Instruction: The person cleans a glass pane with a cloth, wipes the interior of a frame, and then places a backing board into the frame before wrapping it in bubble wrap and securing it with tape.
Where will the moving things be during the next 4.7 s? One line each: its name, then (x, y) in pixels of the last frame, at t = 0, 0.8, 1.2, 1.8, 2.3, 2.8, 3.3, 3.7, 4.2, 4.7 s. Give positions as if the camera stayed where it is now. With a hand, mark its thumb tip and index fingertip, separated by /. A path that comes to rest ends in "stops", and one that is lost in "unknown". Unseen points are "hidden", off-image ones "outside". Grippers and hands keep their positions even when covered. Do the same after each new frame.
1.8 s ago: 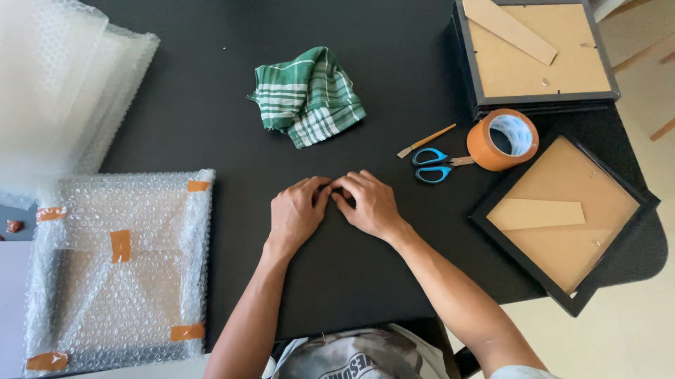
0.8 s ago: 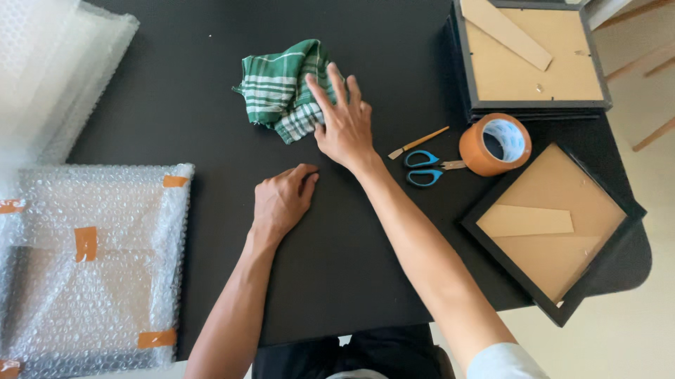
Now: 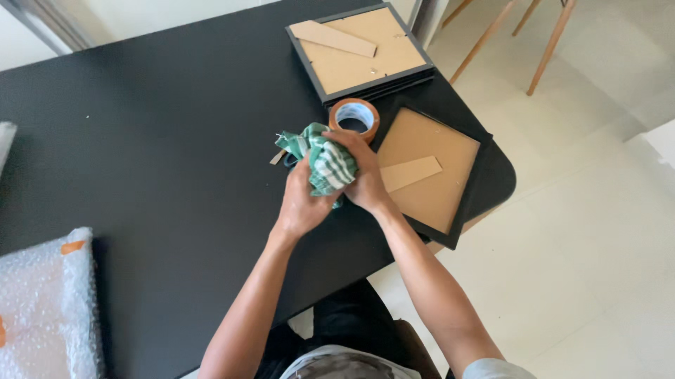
green plaid cloth: (322, 161) (419, 84) (415, 61) (389, 40) stops
long bubble wrap sheet: outside outside outside outside outside outside outside outside (66, 126) (148, 176)
left hand: (347, 179)/(336, 144) (365, 197)/(359, 178) (353, 195)/(346, 176) (19, 191)/(29, 184) outside outside outside outside outside (89, 189)/(80, 188)
right hand: (322, 164)/(326, 133) (409, 103)/(421, 93) (406, 101)/(425, 69) (113, 247)/(85, 221) outside outside outside outside (180, 192)/(189, 199) (254, 185)/(287, 162)

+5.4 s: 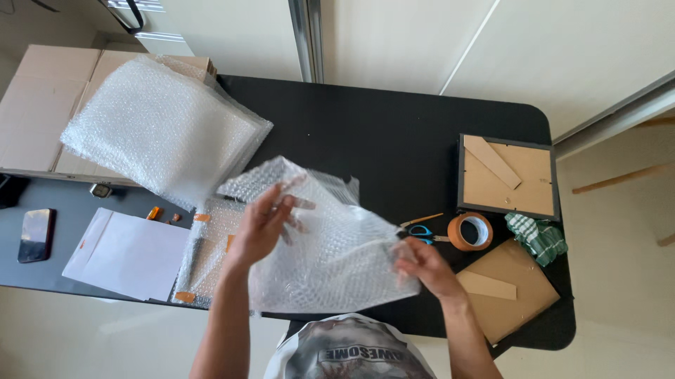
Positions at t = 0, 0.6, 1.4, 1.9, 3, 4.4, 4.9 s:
long bubble wrap sheet: (327, 244) (381, 146) (349, 167) (363, 196) (357, 180) (367, 193) (367, 193)
left hand: (290, 200)/(298, 175) (323, 193)/(331, 184) (309, 153)/(316, 152) (304, 235)/(303, 235) (315, 278)/(322, 256) (370, 300)/(373, 285) (373, 305)/(374, 292)
right hand: (395, 262)/(395, 250) (415, 150)/(424, 138) (396, 157)/(415, 128) (381, 259)/(384, 244) (378, 284)/(378, 267) (521, 333)/(546, 342) (536, 331)/(533, 328)

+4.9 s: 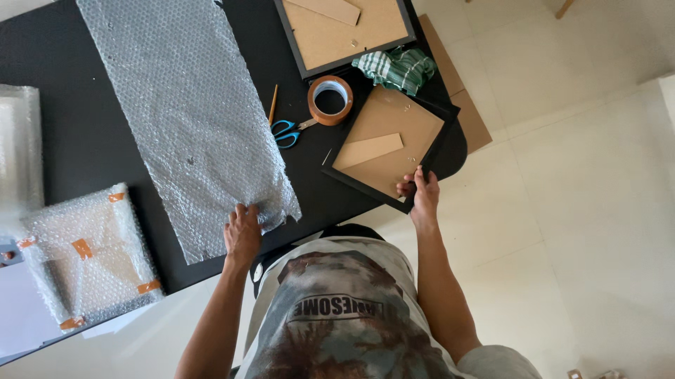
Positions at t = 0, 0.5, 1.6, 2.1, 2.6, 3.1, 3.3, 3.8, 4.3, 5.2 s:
black picture frame: (389, 142) (385, 156) (173, 154) (214, 162) (222, 175) (225, 174) (219, 171) (220, 165) (221, 164) (222, 171)
left hand: (261, 228)/(255, 216) (260, 229)/(255, 216) (188, 230)/(183, 222) (184, 231)/(180, 211) (185, 222)/(182, 215) (194, 223)/(186, 219) (192, 221)/(178, 213) (194, 221)/(181, 209) (193, 218)/(180, 204) (337, 169)/(333, 153)
right hand: (419, 170)/(418, 167) (422, 191)/(412, 180) (132, 214)/(140, 205) (152, 199)/(164, 194) (200, 199)/(209, 188) (271, 188)/(276, 176) (265, 185)/(269, 170) (269, 182)/(276, 171) (270, 184)/(275, 173) (411, 184)/(426, 181)

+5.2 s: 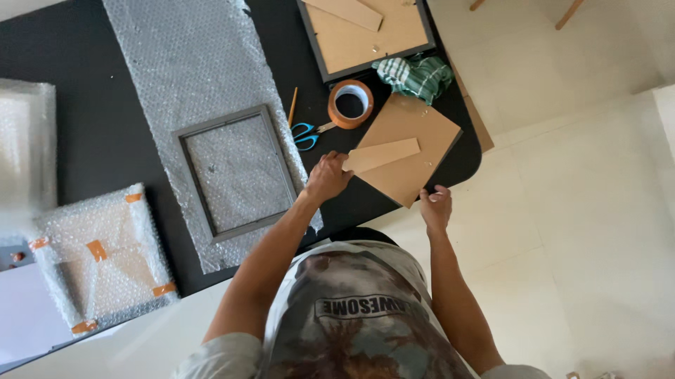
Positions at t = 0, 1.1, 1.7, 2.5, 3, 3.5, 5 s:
clear glass pane: (406, 153) (390, 170) (237, 182) (232, 180) (231, 177) (238, 166) hidden
brown backing board with stand: (405, 148) (405, 148) (405, 148) (405, 148) (405, 148) (405, 148) (254, 176)
left hand: (352, 174)/(348, 158) (339, 196)/(337, 187) (212, 223)/(205, 217) (204, 219)/(194, 214) (212, 220)/(196, 209) (330, 174)/(327, 158) (219, 226)/(211, 216)
right hand: (423, 189)/(437, 187) (406, 225)/(415, 220) (282, 203)/(286, 191) (278, 202)/(286, 188) (276, 200)/(285, 188) (408, 177)/(420, 167) (303, 212)/(304, 194)

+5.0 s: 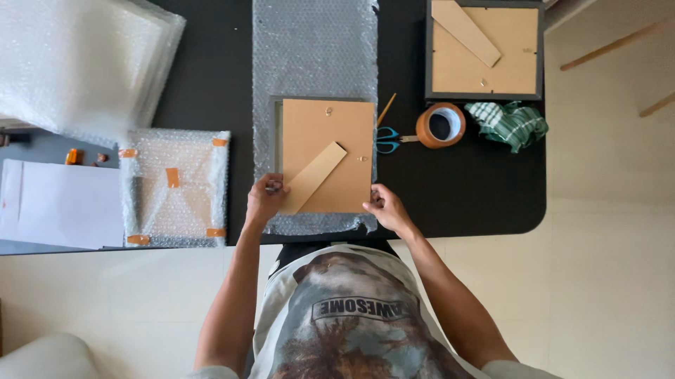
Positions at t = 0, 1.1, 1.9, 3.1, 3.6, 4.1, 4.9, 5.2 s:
long bubble wrap sheet: (314, 84) (314, 84) (314, 84) (314, 84) (314, 84) (314, 84) (311, 105) (305, 102)
black picture frame: (320, 154) (320, 154) (320, 154) (313, 137) (311, 135) (310, 132) (301, 149) (301, 149)
brown backing board with stand: (327, 156) (312, 146) (314, 147) (311, 138) (309, 137) (309, 134) (300, 150) (300, 150)
left hand: (287, 191)/(282, 179) (270, 185)/(267, 178) (277, 185)/(268, 175) (282, 176)/(269, 165) (275, 174)/(270, 170) (273, 171)/(269, 168) (282, 230)/(281, 229) (279, 223)/(275, 223)
right hand: (363, 205)/(368, 189) (355, 188)/(358, 179) (360, 188)/(361, 181) (359, 203)/(365, 172) (358, 204)/(364, 174) (358, 202)/(365, 171) (348, 224)/(349, 226) (350, 220)/(349, 219)

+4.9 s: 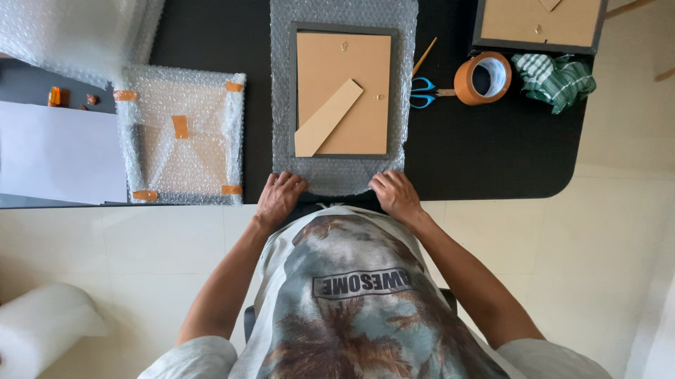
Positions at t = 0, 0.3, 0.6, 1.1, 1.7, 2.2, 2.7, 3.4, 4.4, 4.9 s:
long bubble wrap sheet: (343, 47) (340, 43) (340, 34) (342, 28) (340, 25) (338, 38) (340, 43) (340, 40) (340, 19) (335, 16)
black picture frame: (342, 92) (342, 92) (342, 92) (342, 99) (344, 102) (346, 131) (346, 131) (348, 142) (348, 118) (351, 124)
brown backing board with stand: (342, 94) (342, 94) (342, 94) (342, 100) (344, 104) (346, 131) (346, 127) (347, 137) (348, 110) (351, 116)
left hand: (304, 190)/(302, 189) (305, 183)/(300, 183) (303, 147)/(299, 146) (302, 138)/(271, 127) (304, 138)/(286, 149) (297, 157)/(269, 161) (293, 132)/(276, 98) (251, 179)/(292, 147) (301, 137)/(274, 94) (305, 145)/(290, 89)
right hand: (374, 186)/(376, 188) (379, 182)/(378, 180) (384, 150)/(385, 145) (385, 142)/(415, 117) (388, 138)/(397, 143) (395, 155)/(419, 146) (415, 133)/(416, 126) (413, 147)/(414, 136) (418, 114)/(423, 126) (420, 117)/(425, 127)

